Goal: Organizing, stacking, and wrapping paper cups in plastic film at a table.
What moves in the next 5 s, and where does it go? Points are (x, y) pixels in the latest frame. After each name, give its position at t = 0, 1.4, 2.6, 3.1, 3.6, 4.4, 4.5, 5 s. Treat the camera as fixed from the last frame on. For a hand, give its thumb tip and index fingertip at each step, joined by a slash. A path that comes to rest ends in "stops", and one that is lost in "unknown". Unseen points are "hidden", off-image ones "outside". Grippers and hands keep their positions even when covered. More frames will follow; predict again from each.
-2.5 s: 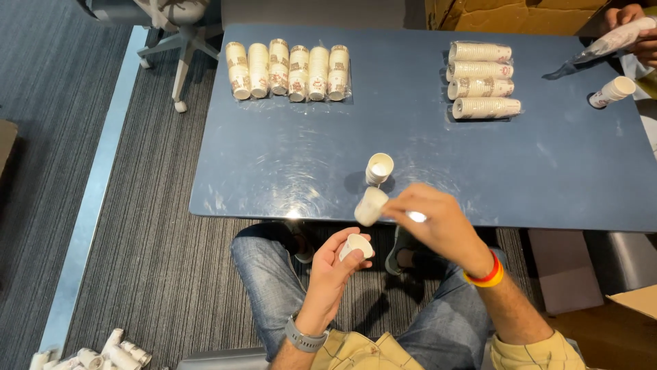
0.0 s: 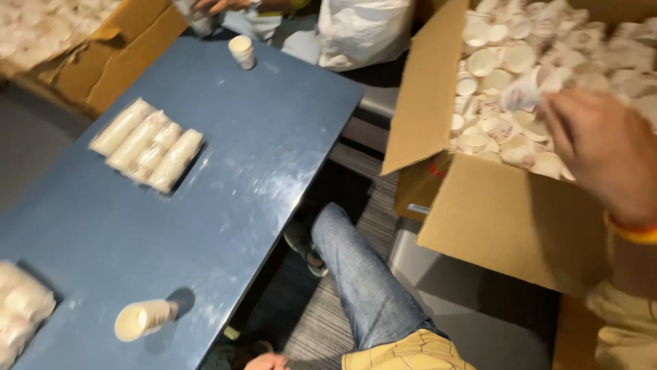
small bunch of nested paper cups: (526, 90) outside hidden hidden hidden hidden hidden hidden
small bunch of nested paper cups: hidden hidden hidden (533, 38) (494, 65) outside outside outside
white paper cup: hidden hidden hidden hidden hidden outside outside (111, 350)
left hand: (279, 369)/(272, 354) outside unknown
right hand: (535, 114)/(543, 120) (161, 314)/(129, 307) (588, 74)/(577, 51) (531, 64)/(544, 62) (500, 83)/(514, 84) outside (136, 353)/(126, 354) (158, 356)/(132, 348)

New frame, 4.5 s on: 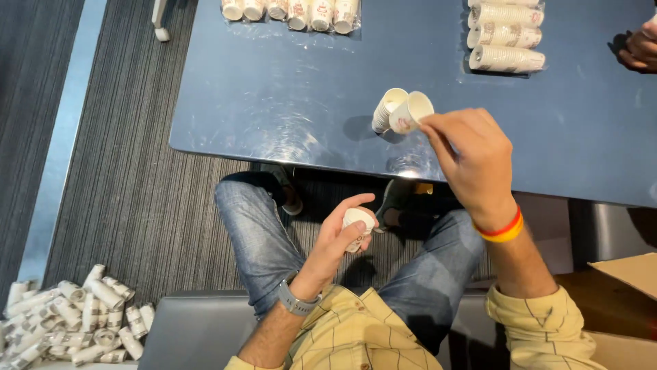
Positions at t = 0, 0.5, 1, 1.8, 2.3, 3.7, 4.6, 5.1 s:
small bunch of nested paper cups: (357, 226) (367, 216) (366, 212) (366, 216) (365, 223) hidden hidden hidden
white paper cup: (412, 112) (392, 109) hidden hidden hidden hidden hidden hidden
left hand: (364, 228)/(373, 200) (370, 213)/(375, 188) (375, 215)/(375, 181) (374, 217)/(374, 187) (375, 220)/(379, 189) (418, 116)/(395, 68) (402, 137)/(375, 86) (391, 125)/(384, 98)
right hand: (424, 132)/(428, 125) (399, 149)/(401, 125) (387, 211)/(384, 203) (400, 159)/(401, 139) (415, 141)/(416, 130) unknown

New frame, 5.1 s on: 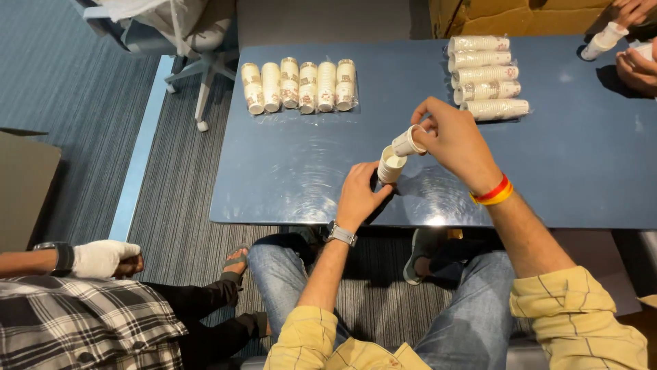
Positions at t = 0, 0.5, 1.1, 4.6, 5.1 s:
small bunch of nested paper cups: (409, 142) (403, 151) (393, 157) hidden hidden
right hand: (417, 133)/(416, 124) (401, 142)/(400, 136) (394, 152)/(397, 127) (401, 252)/(414, 215) (400, 249)/(413, 213)

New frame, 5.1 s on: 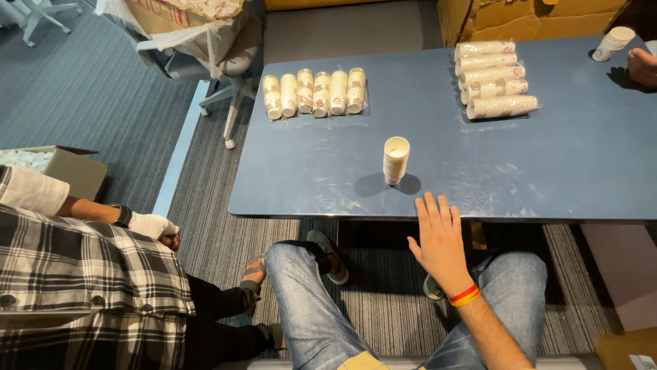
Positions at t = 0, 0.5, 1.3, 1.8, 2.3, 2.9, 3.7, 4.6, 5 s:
tall stack of paper cups: (395, 160) (395, 160) (395, 160) (395, 160) (395, 160) (395, 160) (400, 164) (425, 268) (424, 272)
clear plastic sleeve: hidden hidden hidden hidden (333, 346) (379, 260) (342, 266) (365, 271) (365, 270)
bunch of clear plastic sleeves: hidden (321, 361) (310, 369) outside outside stops
right hand: (411, 238)/(421, 200) (414, 252)/(424, 211) outside/(319, 341) outside (405, 302)/(395, 251) (419, 280)/(417, 278) (384, 184)/(407, 150) (401, 290)/(405, 262) (401, 293)/(404, 265)

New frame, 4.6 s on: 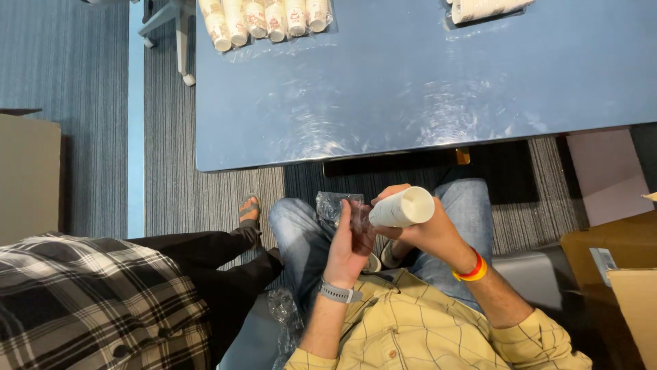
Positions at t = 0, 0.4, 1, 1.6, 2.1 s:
tall stack of paper cups: (400, 209) (400, 216) (400, 225) (396, 251) (427, 264)
left hand: (343, 204)/(355, 204) (347, 204)/(360, 205) (344, 205)/(355, 205) (342, 208)/(361, 210) (355, 209)/(371, 207)
right hand: (376, 233)/(379, 203) (375, 237)/(379, 206) (377, 240)/(379, 214) (368, 254)/(372, 218) (386, 257)/(391, 220)

